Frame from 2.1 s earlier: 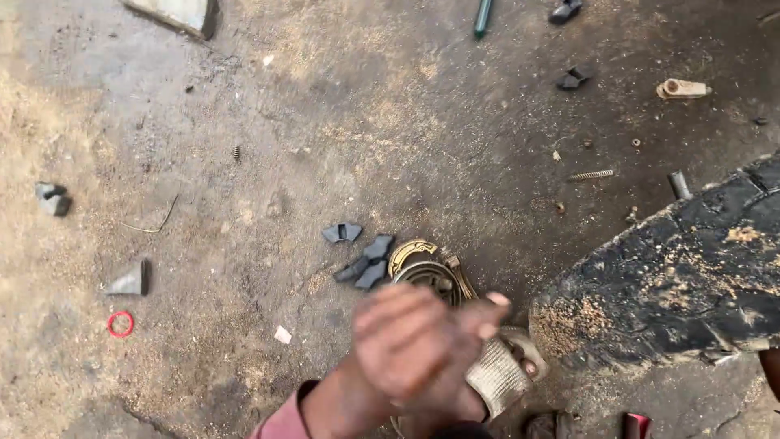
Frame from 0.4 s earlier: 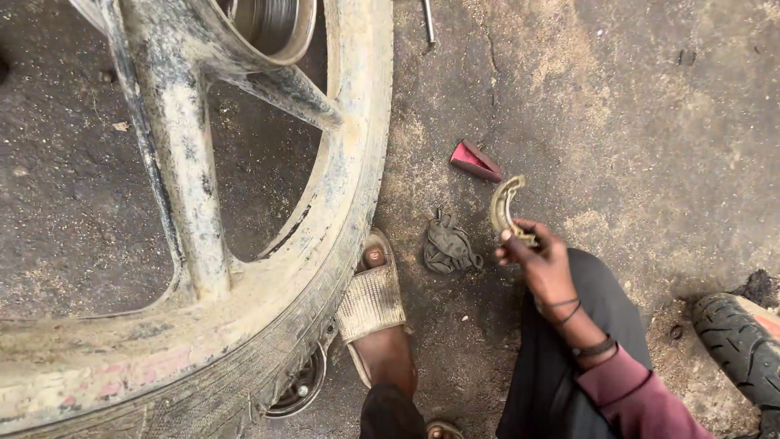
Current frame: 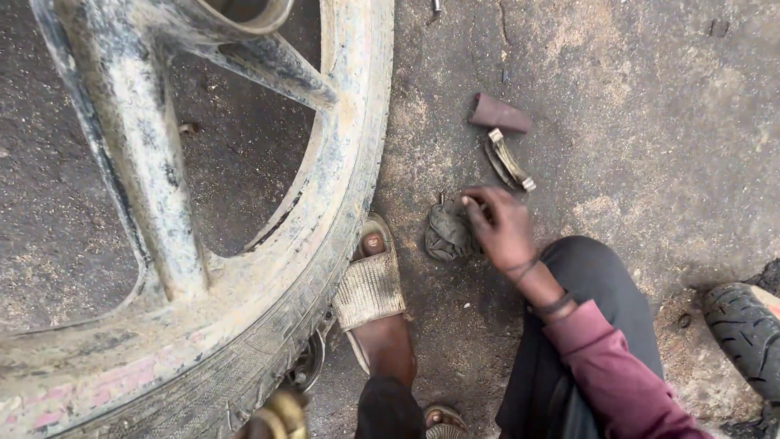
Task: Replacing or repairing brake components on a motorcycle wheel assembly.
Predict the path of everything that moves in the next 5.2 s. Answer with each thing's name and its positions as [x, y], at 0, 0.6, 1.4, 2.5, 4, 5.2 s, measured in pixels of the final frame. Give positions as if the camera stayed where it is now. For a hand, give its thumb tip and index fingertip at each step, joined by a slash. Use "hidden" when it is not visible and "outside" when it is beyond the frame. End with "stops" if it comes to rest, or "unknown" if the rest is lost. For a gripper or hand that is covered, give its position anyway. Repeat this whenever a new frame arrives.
bright gold brake shoe: [284, 416] [426, 262] [431, 226] [407, 319] [416, 268] [421, 270]
dull brass brake shoe: [506, 162] [506, 162] [506, 162] [506, 162] [506, 162] [485, 215]
small steel brake spring: [441, 198] [467, 192] [446, 208] [419, 285] [431, 240] [453, 244]
left hand: [313, 410]/[331, 398] [413, 245]/[420, 239] [429, 208]/[422, 188] [404, 299]/[406, 288] [425, 242]/[416, 234] [447, 243]/[440, 232]
right hand: [466, 200]/[472, 187] [477, 189]/[462, 186] [455, 219]/[453, 208] [447, 254]/[438, 242] [458, 274]/[446, 264] [479, 240]/[483, 218]

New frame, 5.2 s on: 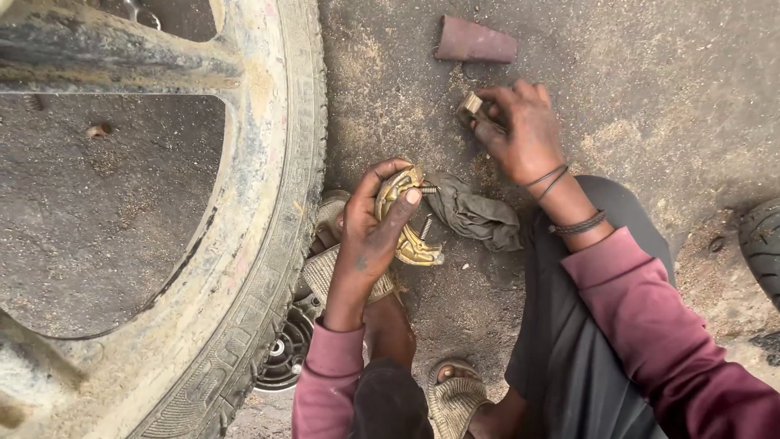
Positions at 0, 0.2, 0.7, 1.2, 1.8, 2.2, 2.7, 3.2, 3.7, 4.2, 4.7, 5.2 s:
bright gold brake shoe: [395, 224] [400, 223] [396, 217] [400, 221] [417, 228] [414, 230] [408, 232] [406, 235] [404, 233] [406, 243] [464, 256] [483, 255]
dull brass brake shoe: [478, 113] [481, 118] [451, 153] [447, 161] [449, 164] [450, 166] [440, 174] [450, 175] [434, 172] [444, 173] [464, 199] [443, 222]
small steel brake spring: [428, 190] [431, 191] [415, 178] hidden hidden hidden hidden hidden hidden hidden hidden hidden
small steel brake spring: [427, 227] [430, 226] [425, 217] [426, 215] [440, 214] [436, 213] [434, 216] [425, 219] [419, 220] [426, 239] [473, 238] [453, 248]
left hand: [416, 194]/[408, 165] [419, 193]/[411, 164] [404, 178]/[400, 151] [396, 185]/[392, 161] [402, 200]/[393, 175] [399, 203]/[388, 175] [392, 210]/[380, 183] [391, 204]/[382, 182] [402, 202]/[380, 180] [417, 204]/[408, 182] [423, 206]/[433, 203] [455, 226]/[468, 216]
right hand: [479, 129]/[482, 91] [477, 135]/[485, 106] [440, 169]/[450, 122] [435, 189]/[434, 144] [439, 190]/[431, 148] [439, 191]/[430, 151] [446, 194]/[430, 165] [443, 188]/[431, 164] [430, 197]/[427, 162] [434, 177]/[424, 160] [446, 206]/[425, 182] [436, 216]/[427, 201]

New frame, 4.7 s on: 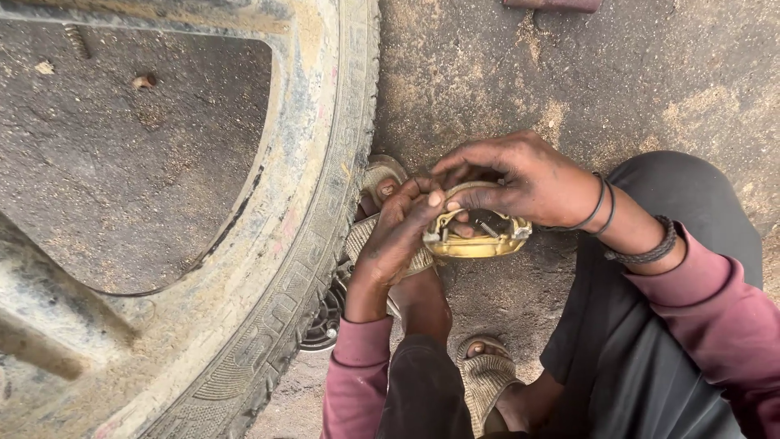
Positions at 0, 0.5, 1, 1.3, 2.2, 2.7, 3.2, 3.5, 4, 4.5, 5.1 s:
bright gold brake shoe: [475, 246] [496, 247] [488, 232] [422, 271] [406, 266] [409, 269] [407, 250] [413, 243] [401, 263] [399, 264] [411, 254]
dull brass brake shoe: [475, 191] [454, 216] [441, 196] [367, 243] [350, 239] [353, 235] [347, 243] [348, 249] [358, 268] [356, 278] [361, 277]
small steel brake spring: hidden hidden hidden [410, 200] [370, 240] [373, 237] [375, 234] [377, 236] [374, 248] [371, 260] [380, 258]
small steel brake spring: [486, 228] [465, 237] [443, 246] [381, 297] [382, 278] [388, 269] [379, 277] [385, 282] [389, 304] [392, 303] [400, 296]
left hand: [433, 193]/[447, 186] [467, 216]/[484, 202] [434, 201]/[462, 188] [355, 255]/[387, 235] [344, 247]/[374, 228] [350, 242]/[381, 222] [337, 249]/[373, 222] [345, 256]/[375, 223] [374, 259]/[367, 223] [368, 266]/[357, 228] [371, 274]/[359, 227]
right hand: [457, 195]/[436, 167] [447, 205]/[438, 188] [524, 161]/[528, 154] [432, 213]/[429, 191] [385, 246]/[381, 236] [381, 242]/[371, 226] [388, 239]/[385, 188] [380, 248]/[376, 189] [371, 265]/[362, 221] [374, 272]/[365, 225] [383, 271]/[373, 226]

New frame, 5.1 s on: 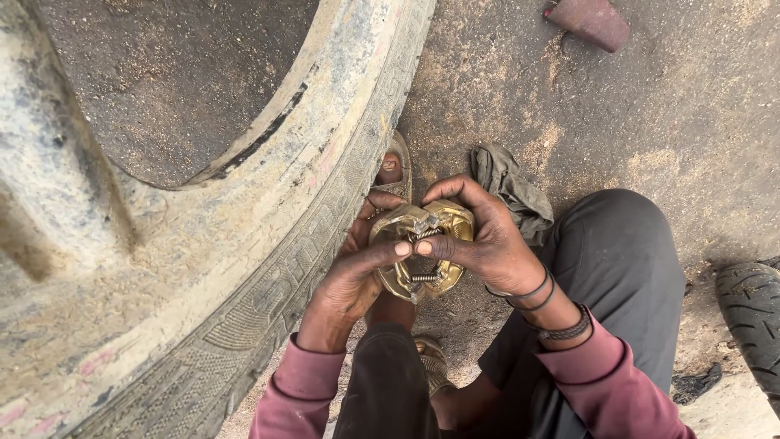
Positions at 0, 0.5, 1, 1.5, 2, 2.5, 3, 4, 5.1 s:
bright gold brake shoe: [458, 241] [457, 244] [457, 247] [456, 244] [453, 247] [465, 252] [468, 256] [475, 232] [460, 224]
dull brass brake shoe: [383, 248] [387, 248] [387, 252] [384, 247] [375, 250] [396, 246] [398, 242] [415, 243] [403, 243]
small steel brake spring: [423, 234] [425, 238] [421, 242] [421, 230] [427, 226] [433, 223] [437, 225] [437, 223] [424, 218]
small steel brake spring: [424, 278] [425, 280] [427, 283] [420, 278] [413, 283] [423, 281] [426, 263] [440, 263] hidden
left hand: [405, 247]/[396, 200] [404, 242]/[399, 204] [410, 254]/[402, 205] [396, 227]/[394, 199] [408, 242]/[402, 206] [420, 226]/[413, 190] [426, 226]/[418, 189] [434, 232]/[426, 191] [408, 219]/[395, 185]
right hand: [421, 248]/[425, 203] [421, 253]/[421, 210] [424, 255]/[422, 219] [428, 243]/[421, 198] [423, 246]/[421, 208] [469, 227]/[435, 188] [469, 221]/[441, 193] [437, 246]/[445, 194] [433, 230]/[446, 201]

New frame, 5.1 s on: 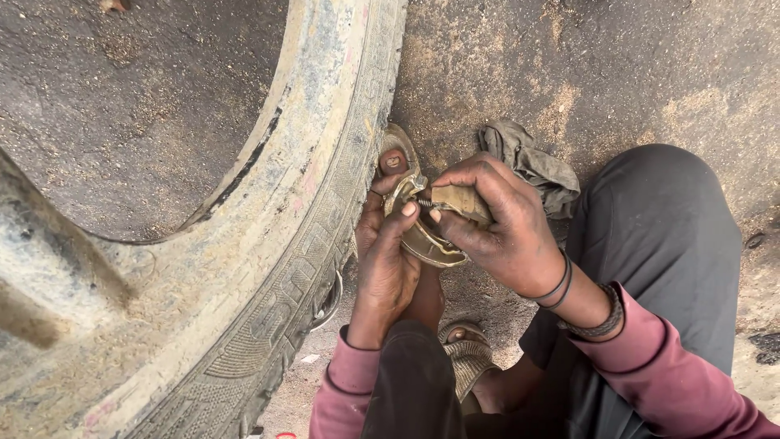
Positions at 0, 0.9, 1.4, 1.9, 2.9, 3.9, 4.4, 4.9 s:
bright gold brake shoe: [463, 204] [457, 194] [456, 195] [460, 194] [490, 192] [471, 193] [509, 177] [524, 200]
dull brass brake shoe: [412, 232] [411, 236] [409, 232] [407, 236] [417, 194] [402, 30] [428, 64] [429, 179]
small steel brake spring: [427, 204] [427, 203] [423, 207] [427, 210] [442, 165] [468, 148] [501, 134] [504, 159]
small steel brake spring: hidden hidden hidden [442, 239] [435, 218] hidden hidden [395, 43]
left hand: [412, 207]/[400, 172] [415, 209]/[403, 178] [417, 213]/[398, 180] [417, 216]/[404, 179] [402, 210]/[427, 167] [418, 152]/[419, 130] [426, 111]/[414, 88] [396, 136]/[414, 120]
right hand: [437, 215]/[442, 183] [443, 218]/[435, 175] [428, 230]/[428, 190] [446, 221]/[427, 191] [451, 172]/[457, 128] [480, 154]/[479, 128] [513, 137]/[512, 117] [521, 157]/[516, 128]

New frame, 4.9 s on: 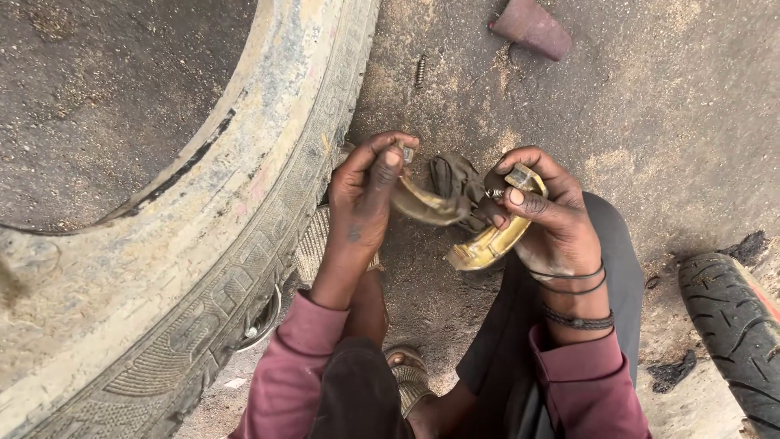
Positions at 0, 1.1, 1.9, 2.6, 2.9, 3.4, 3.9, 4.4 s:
bright gold brake shoe: [507, 232] [471, 211] [473, 204] [483, 222] [491, 234] [491, 238] [485, 244] [481, 240]
dull brass brake shoe: [420, 201] [417, 229] [414, 229] [406, 231] [417, 242] [415, 243] [415, 248] [412, 251]
small steel brake spring: [494, 193] [439, 206] [441, 197] [449, 193] [452, 192] [458, 198] [453, 204] hidden
left hand: [397, 156]/[412, 144] [414, 153]/[432, 139] [403, 155]/[433, 147] [431, 178]/[447, 153] [433, 163]/[462, 166] [442, 175]/[462, 170] [431, 178]/[461, 176] [444, 190]/[446, 193]
right hand: [510, 194]/[507, 168] [450, 210]/[457, 150] [451, 203]/[463, 148] [451, 192]/[463, 153] [483, 176]/[468, 162] [503, 165]/[473, 163] [492, 186]/[475, 171] [454, 187]/[447, 170]

